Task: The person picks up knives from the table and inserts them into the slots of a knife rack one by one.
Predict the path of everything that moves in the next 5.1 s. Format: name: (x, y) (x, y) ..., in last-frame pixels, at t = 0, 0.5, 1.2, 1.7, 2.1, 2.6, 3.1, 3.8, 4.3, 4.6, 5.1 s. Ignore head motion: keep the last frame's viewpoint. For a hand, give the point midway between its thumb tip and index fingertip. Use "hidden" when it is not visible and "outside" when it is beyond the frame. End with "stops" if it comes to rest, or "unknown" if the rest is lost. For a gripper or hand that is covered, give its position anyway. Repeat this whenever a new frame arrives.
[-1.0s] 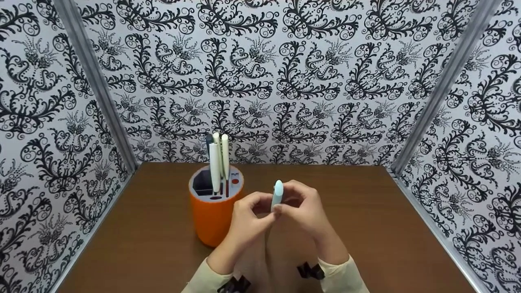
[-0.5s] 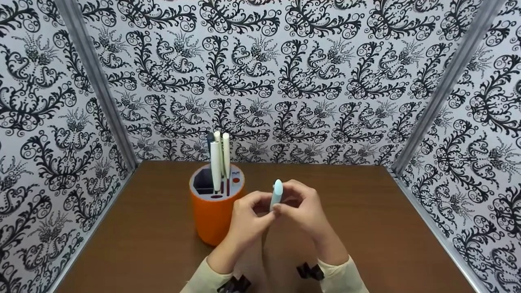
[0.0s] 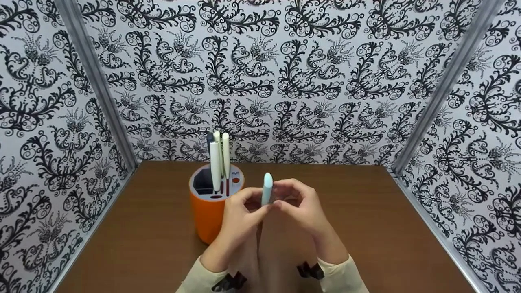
knife with light blue handle: (265, 201) (252, 196) (229, 193) (222, 196) (221, 197) (213, 198) (205, 199) (200, 193) (199, 186) (201, 183) (203, 172)
left hand: (274, 200) (260, 194) (236, 193) (229, 195) (228, 195) (220, 195) (206, 193) (194, 188) (193, 182) (198, 179) (201, 168)
right hand: (275, 196) (274, 194) (257, 208) (251, 207) (239, 207) (236, 207) stops

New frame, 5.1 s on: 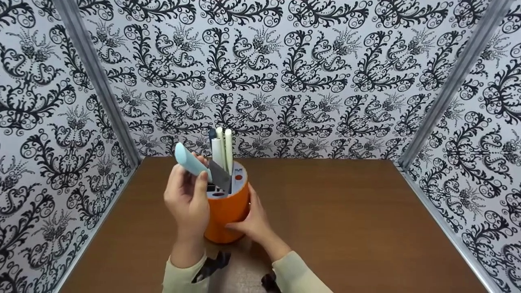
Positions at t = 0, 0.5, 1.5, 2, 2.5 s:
knife with light blue handle: (205, 171) (218, 160) (230, 168) stops
left hand: (204, 167) (219, 156) (233, 166) (230, 165) (227, 167)

